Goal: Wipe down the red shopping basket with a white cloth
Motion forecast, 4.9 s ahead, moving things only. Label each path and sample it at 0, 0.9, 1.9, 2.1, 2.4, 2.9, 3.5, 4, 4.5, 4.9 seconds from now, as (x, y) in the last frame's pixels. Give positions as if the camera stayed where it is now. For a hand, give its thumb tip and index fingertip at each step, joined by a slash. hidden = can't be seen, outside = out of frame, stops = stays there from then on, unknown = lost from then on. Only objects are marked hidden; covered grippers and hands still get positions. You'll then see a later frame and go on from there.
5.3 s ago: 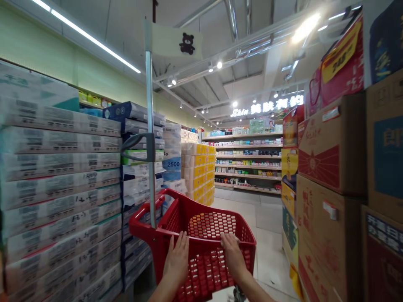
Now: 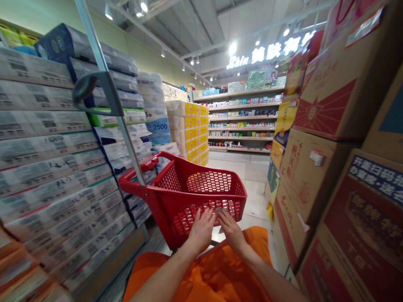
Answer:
white cloth: (220, 211) (226, 213) (189, 202) (192, 210) (168, 194) (156, 195) (145, 206) (150, 187) (173, 190) (208, 191)
left hand: (211, 229)/(216, 214) (210, 225)/(216, 208) (175, 223)/(181, 204) (167, 227)/(171, 208) (152, 229)/(158, 209) (134, 234)/(138, 211) (148, 201)/(155, 200) (144, 195)/(147, 185) (161, 207)/(167, 190) (168, 209)/(168, 189)
right hand: (225, 221)/(216, 213) (229, 220)/(223, 212) (195, 214)/(185, 206) (190, 221)/(180, 216) (176, 209)/(164, 203) (148, 213)/(137, 209) (151, 217)/(142, 200) (155, 192)/(149, 185) (180, 197)/(172, 189) (213, 198)/(206, 188)

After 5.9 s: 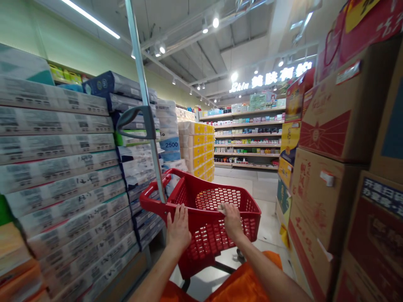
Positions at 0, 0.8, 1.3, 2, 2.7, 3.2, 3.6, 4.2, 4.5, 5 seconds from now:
red shopping cart: (201, 215) (207, 216) (208, 215) (209, 210) stops
white cloth: (224, 208) (222, 209) (212, 205) (176, 189) (179, 199) (190, 201) (183, 210) (190, 232) (186, 209) (190, 212)
left hand: (185, 232)/(187, 208) (180, 225)/(182, 204) (168, 219)/(168, 201) (167, 220)/(168, 199) (168, 220)/(169, 199) (181, 221)/(184, 201) (168, 225)/(174, 207) (168, 238)/(172, 218) (170, 237)/(175, 216) (174, 233)/(179, 214)
right hand: (230, 217)/(222, 204) (226, 216)/(217, 204) (215, 214)/(206, 202) (179, 195)/(169, 190) (188, 211)/(177, 203) (202, 211)/(194, 199) (184, 227)/(175, 220) (191, 241)/(181, 236) (191, 223)/(180, 216) (194, 227)/(185, 219)

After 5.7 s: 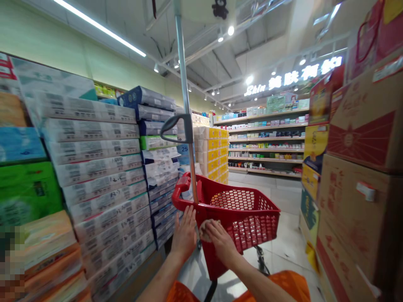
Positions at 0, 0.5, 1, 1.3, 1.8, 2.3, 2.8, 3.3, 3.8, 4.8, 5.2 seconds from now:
red shopping cart: (227, 216) (228, 215) (221, 215) (218, 216) (218, 216) (222, 217) (225, 214) (226, 214) (225, 211) (214, 222) (209, 215)
white cloth: (207, 228) (232, 209) (246, 211) (242, 214) (239, 213) (220, 211) (197, 193) (204, 199) (222, 201) (246, 201) (233, 198)
left hand: (192, 229)/(196, 210) (204, 222)/(207, 205) (203, 223)/(206, 206) (201, 225)/(206, 207) (203, 228)/(205, 208) (199, 223)/(201, 206) (183, 207)/(183, 199) (194, 210)/(192, 201) (211, 218)/(209, 200) (219, 206)/(208, 195) (201, 207)/(195, 196)
right hand: (214, 233)/(204, 225) (233, 214)/(225, 204) (247, 215)/(239, 206) (248, 216)/(239, 208) (243, 218)/(232, 211) (227, 216)/(219, 209) (200, 195)/(194, 185) (207, 211)/(197, 206) (228, 213)/(219, 206) (251, 200)/(243, 197) (237, 201)/(231, 196)

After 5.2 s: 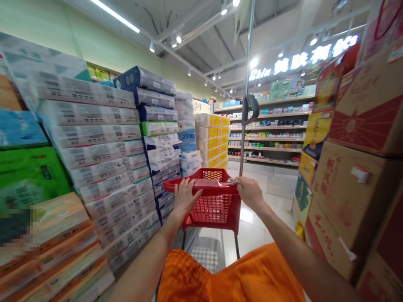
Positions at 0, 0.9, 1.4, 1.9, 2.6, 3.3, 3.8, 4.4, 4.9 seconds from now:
white cloth: (232, 181) (213, 181) (206, 179) (191, 181) (213, 180) stops
left hand: (202, 188)/(197, 180) (214, 185)/(216, 179) (210, 185)/(212, 181) (197, 188)/(199, 182) (217, 182)/(218, 177) (220, 181)/(222, 179) (219, 184)/(221, 179) (212, 185)/(215, 180) (214, 184)/(216, 181)
right hand: (236, 183)/(230, 179) (221, 170)/(218, 165) (223, 184)/(222, 177) (230, 185)/(227, 176) (247, 183)/(246, 173) (239, 180)/(238, 185) (241, 182)/(241, 189) (246, 182)/(244, 186) (233, 181)/(232, 186)

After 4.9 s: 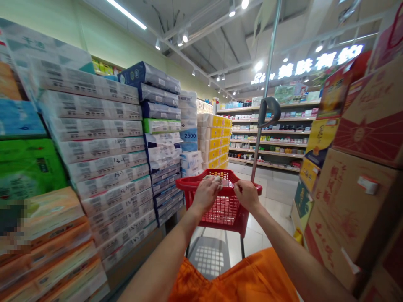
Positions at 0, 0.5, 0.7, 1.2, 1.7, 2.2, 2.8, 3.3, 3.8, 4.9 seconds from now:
white cloth: (214, 180) (207, 178) (183, 177) (188, 181) (196, 182) (210, 181) (226, 181) (237, 189) (229, 185) (227, 184)
left hand: (216, 187)/(218, 183) (206, 185)/(209, 181) (187, 181)/(189, 178) (192, 184)/(193, 180) (198, 184)/(199, 180) (212, 185)/(215, 180) unknown
right hand: (235, 184)/(234, 190) (237, 186)/(234, 189) (238, 185)/(235, 188) (244, 184)/(241, 185) (240, 187)/(237, 186) (240, 186)/(236, 186) (231, 180)/(227, 172) (237, 186)/(234, 184) (231, 189)/(227, 183) (232, 190)/(229, 182)

